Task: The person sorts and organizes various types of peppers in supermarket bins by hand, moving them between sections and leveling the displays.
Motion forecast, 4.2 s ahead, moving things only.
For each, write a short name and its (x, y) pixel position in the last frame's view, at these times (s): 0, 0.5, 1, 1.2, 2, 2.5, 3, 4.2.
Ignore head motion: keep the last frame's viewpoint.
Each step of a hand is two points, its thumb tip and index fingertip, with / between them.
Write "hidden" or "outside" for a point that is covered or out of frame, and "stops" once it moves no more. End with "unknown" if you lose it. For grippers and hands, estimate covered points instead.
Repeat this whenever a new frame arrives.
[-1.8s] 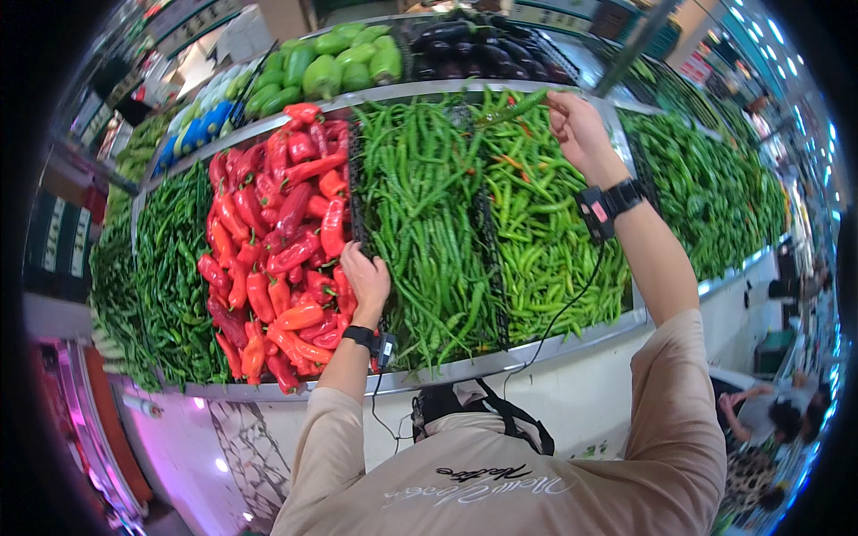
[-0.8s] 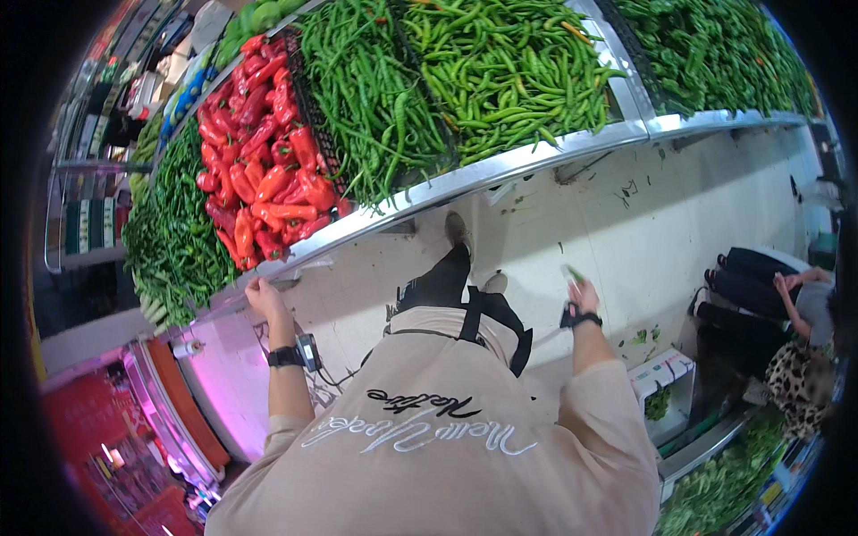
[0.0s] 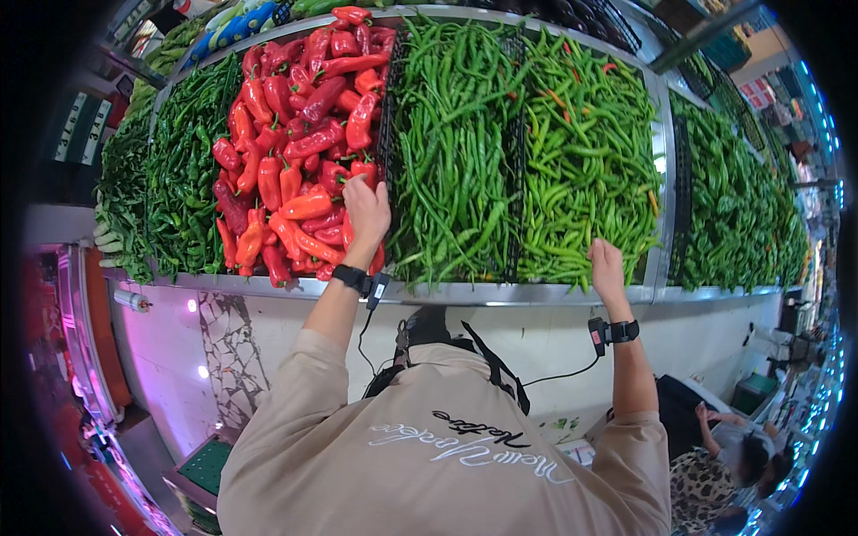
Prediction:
bunch of long green chili peppers: (453, 167) (453, 167) (453, 167) (453, 145) (450, 149) (451, 153) (446, 131) (449, 150)
left hand: (382, 184)/(364, 178) (395, 179)/(388, 179) (398, 182)/(392, 180) (394, 183)/(389, 181) (387, 187)/(382, 183) (390, 186)/(387, 182) stops
right hand: (594, 242)/(589, 251) (501, 75)/(509, 62) (477, 56)/(489, 56) (453, 69)/(472, 53) (405, 155)/(417, 117) (452, 69)/(474, 65) (405, 116)/(418, 84) (427, 89)/(445, 69)

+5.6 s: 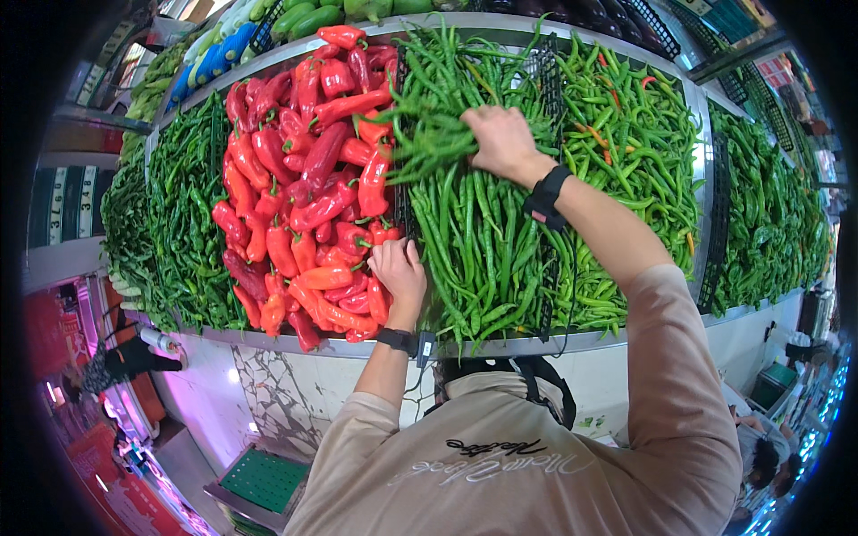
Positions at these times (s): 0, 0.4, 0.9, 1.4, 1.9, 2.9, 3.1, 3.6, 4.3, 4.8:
bunch of long green chili peppers: (463, 188) (476, 205) (476, 205) (465, 216) (449, 230) (434, 241) (432, 238) (439, 237) (484, 186) (471, 216)
left hand: (411, 243)/(406, 241) (413, 240)/(407, 238) (413, 238)/(407, 237) (426, 249)/(406, 230) (412, 247)/(411, 236) (404, 251)/(405, 240) (404, 259)/(405, 244) (401, 265)/(408, 256) (535, 249)/(498, 209) (480, 288)/(455, 262)
right hand: (476, 153)/(471, 122) (513, 82)/(539, 59) (531, 200)/(559, 165) (490, 233)/(522, 203) (416, 288)/(425, 238) (448, 266)/(477, 224) (434, 278)/(449, 240) (421, 290)/(434, 252) (542, 221)/(553, 192) (493, 282)/(477, 269)

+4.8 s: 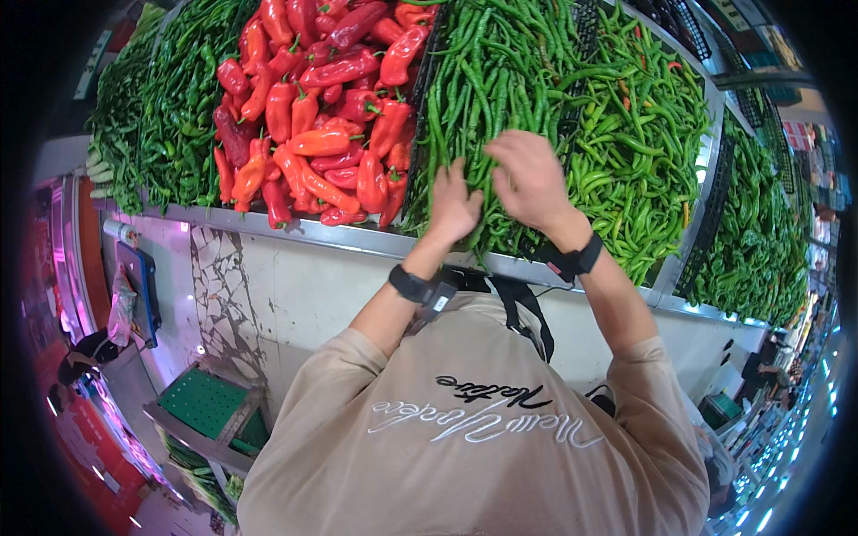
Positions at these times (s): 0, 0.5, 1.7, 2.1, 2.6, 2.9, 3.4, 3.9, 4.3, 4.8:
bunch of long green chili peppers: (489, 114) (495, 133) (495, 154) (472, 198) stops
left hand: (480, 190)/(460, 159) (500, 199)/(495, 182) (474, 171)/(456, 162) (357, 165)/(367, 201) (351, 309)/(428, 291) (424, 385)/(467, 385) (405, 391)/(403, 407) (410, 400)/(402, 414) (385, 362)/(376, 381) (327, 339)/(328, 354)
right hand: (506, 167)/(495, 146) (525, 167)/(516, 145) (535, 166)/(523, 139) (630, 200)/(620, 210) (597, 368)/(600, 352) (562, 420)/(561, 406) (540, 410)/(533, 399) (535, 402)/(529, 393) (525, 407)/(520, 400) (476, 357)/(470, 355)

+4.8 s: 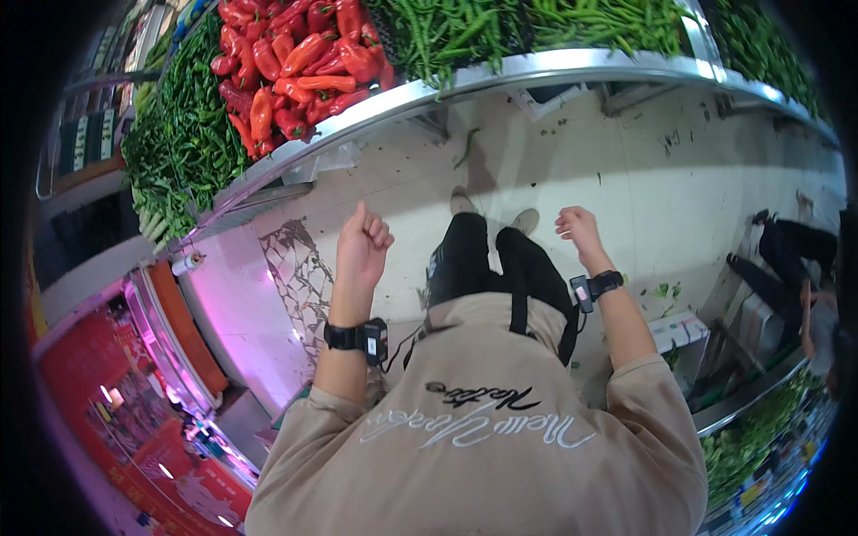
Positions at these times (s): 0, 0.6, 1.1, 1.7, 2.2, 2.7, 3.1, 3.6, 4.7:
long curved green chili pepper: (466, 146) (466, 146) (495, 138) (559, 165) (544, 84) (392, 27) (426, 40) (454, 19) outside
bunch of long green chili peppers: (445, 38) (445, 38) (445, 38) (445, 38) (445, 38) (445, 38) (445, 38) outside outside
left hand: (360, 204)/(366, 223) (343, 297)/(353, 302) (353, 296)/(358, 295) (332, 324)/(341, 328) (258, 227)/(264, 237) (271, 141)/(276, 141) (390, 52)/(392, 57) (461, 40)/(418, 48) (458, 52)/(423, 62)
right hand: (564, 210)/(558, 213) (477, 168)/(480, 173) (490, 154)/(494, 153) (557, 167)/(557, 170) (543, 89)/(555, 90) (410, 47)/(402, 30) (460, 41)/(443, 25) (477, 32)/(458, 14) (485, 21)/(468, 3)

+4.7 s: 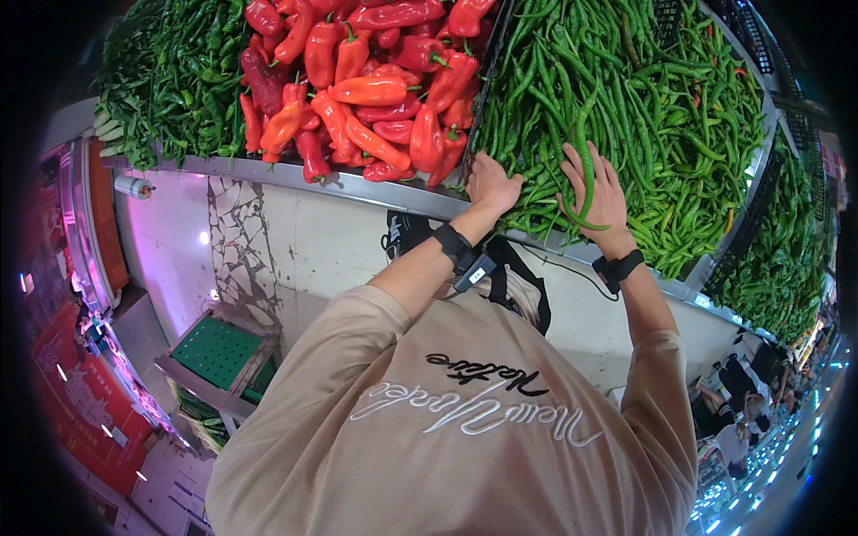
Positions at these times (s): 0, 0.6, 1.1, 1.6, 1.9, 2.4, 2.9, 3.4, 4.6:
long curved green chili pepper: (589, 174) (588, 172) (588, 170) (593, 165) (590, 163) (544, 155) (549, 114) (518, 125) hidden
bunch of long green chili peppers: (570, 134) (573, 133) (569, 123) (581, 117) (579, 118) (568, 138) (572, 126) (552, 133) (553, 118)
left hand: (517, 178)/(479, 156) (536, 186)/(526, 163) (532, 165)/(506, 139) (590, 170)/(543, 144) (592, 178)/(546, 145) (533, 157)/(510, 130) (522, 129)/(517, 129) (504, 128)/(490, 120) (520, 120)/(488, 80)
right hand: (566, 193)/(569, 163) (566, 194)/(568, 162) (564, 192)/(566, 161) (571, 196)/(574, 155) (576, 190)/(570, 153) (606, 174)/(647, 167) (493, 167)/(517, 142) (583, 171)/(611, 167) (486, 182)/(500, 160)

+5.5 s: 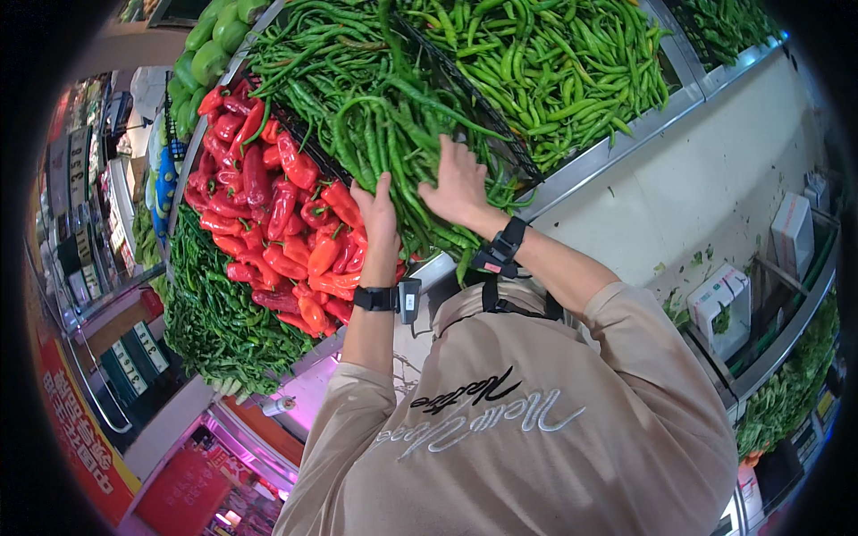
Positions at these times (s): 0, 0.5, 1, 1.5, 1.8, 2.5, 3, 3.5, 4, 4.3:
bunch of long green chili peppers: (409, 154) (404, 147) (405, 143) (407, 142) (409, 152) (432, 173) (421, 144) (423, 154) stops
left hand: (383, 173)/(361, 170) (382, 175)/(359, 169) (386, 172)/(363, 168) (392, 171)/(363, 167) (378, 175)/(362, 169) (438, 255)/(443, 250) (475, 193)/(481, 191) (457, 213)/(467, 209) (440, 250)/(457, 247) (454, 227)/(469, 220)
right hand: (426, 184)/(448, 137) (407, 198)/(411, 153) (406, 201)/(405, 155) (414, 216)/(408, 166) (435, 201)/(431, 149) (518, 208)/(502, 216) (485, 175)/(501, 174) (518, 203)/(510, 192) (618, 191)/(609, 184) (619, 125)/(618, 116)

